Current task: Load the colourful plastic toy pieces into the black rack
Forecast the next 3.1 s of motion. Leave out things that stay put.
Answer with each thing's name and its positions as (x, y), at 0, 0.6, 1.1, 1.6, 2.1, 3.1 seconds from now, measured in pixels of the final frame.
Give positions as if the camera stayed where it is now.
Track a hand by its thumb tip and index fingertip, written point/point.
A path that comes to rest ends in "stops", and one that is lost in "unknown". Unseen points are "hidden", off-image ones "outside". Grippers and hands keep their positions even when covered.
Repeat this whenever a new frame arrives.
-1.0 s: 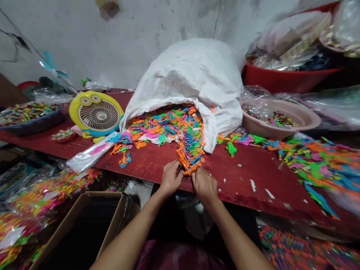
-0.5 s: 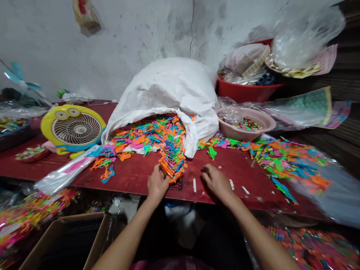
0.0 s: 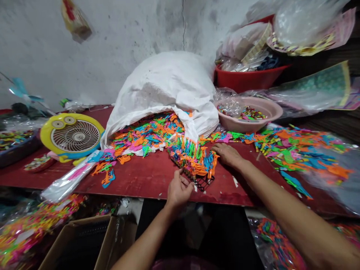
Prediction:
black rack filled with colourful toys: (192, 161) (193, 159) (182, 163) (184, 163) (187, 164) (190, 163)
green plastic toy piece: (220, 157) (233, 170) (225, 153) stops
green and orange toy piece: hidden hidden hidden (278, 155) (232, 164) (214, 165)
left hand: (191, 182)/(182, 170) (188, 170)/(169, 149) (182, 176)/(167, 167) unknown
right hand: (220, 155)/(211, 152) (228, 173)/(231, 175) (270, 152)/(272, 155) (276, 158)/(281, 161) (219, 172)/(222, 176) (210, 172)/(215, 177)

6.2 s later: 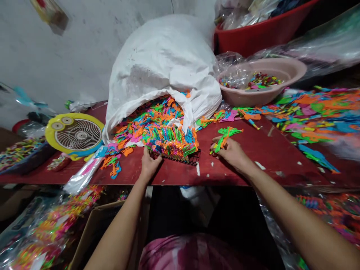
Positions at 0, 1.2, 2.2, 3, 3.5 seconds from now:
green and orange toy piece: (220, 143) (203, 137) (197, 166) (190, 166) (185, 169)
left hand: (162, 154)/(155, 147) (186, 157)/(159, 147) (173, 167)/(172, 157) (173, 169)/(169, 152) (158, 172)/(156, 165)
right hand: (211, 149)/(213, 142) (199, 148)/(200, 147) (192, 170)/(189, 166) (186, 172)/(187, 169) (184, 171)/(188, 172)

